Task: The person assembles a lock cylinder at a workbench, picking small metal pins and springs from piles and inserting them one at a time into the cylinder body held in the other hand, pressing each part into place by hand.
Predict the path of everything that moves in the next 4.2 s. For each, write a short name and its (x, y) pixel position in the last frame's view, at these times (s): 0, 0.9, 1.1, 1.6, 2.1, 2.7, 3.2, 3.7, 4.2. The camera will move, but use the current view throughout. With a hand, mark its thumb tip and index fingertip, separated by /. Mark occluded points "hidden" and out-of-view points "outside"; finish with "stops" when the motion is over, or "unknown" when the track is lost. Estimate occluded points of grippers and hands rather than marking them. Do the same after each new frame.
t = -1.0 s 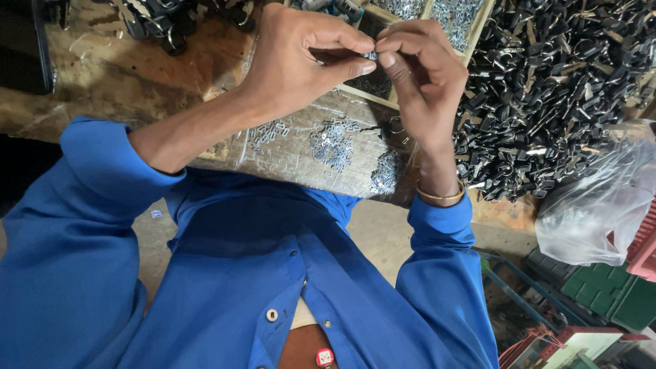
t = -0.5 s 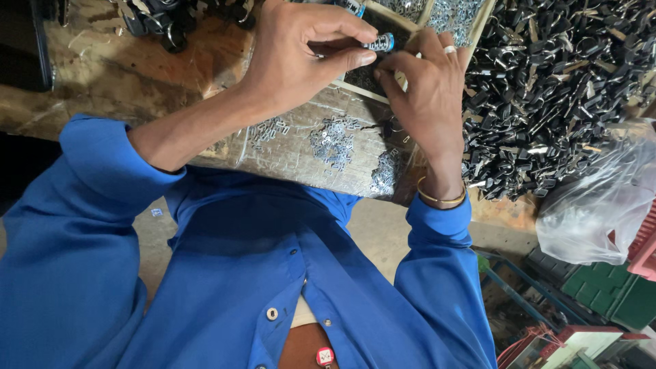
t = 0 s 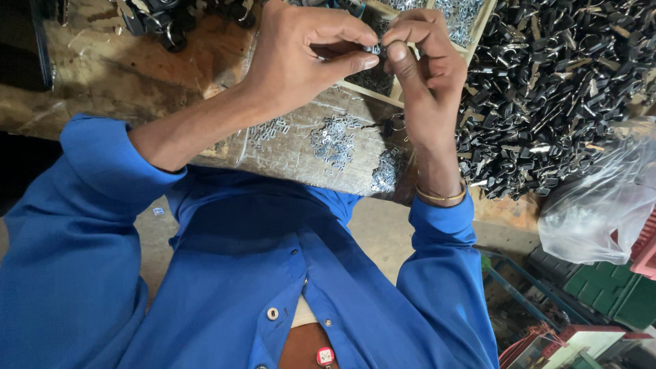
small metal lock cylinder with blue end: (376, 49) (370, 52) (371, 60) (369, 53) (380, 48) (381, 51) (379, 62) stops
left hand: (371, 57)/(371, 39) (370, 60)/(364, 45) (367, 66)/(366, 51) (368, 60)/(359, 48) (365, 54)/(363, 41) (366, 57)/(364, 43) (368, 67)/(370, 50) stops
right hand: (391, 48)/(390, 43) (375, 56)/(378, 43) (374, 65)/(378, 48) (377, 60)/(380, 47) (377, 65)/(385, 56) (390, 50)/(397, 38) (385, 58)/(388, 47) (383, 62)/(385, 50) (389, 65)/(391, 49)

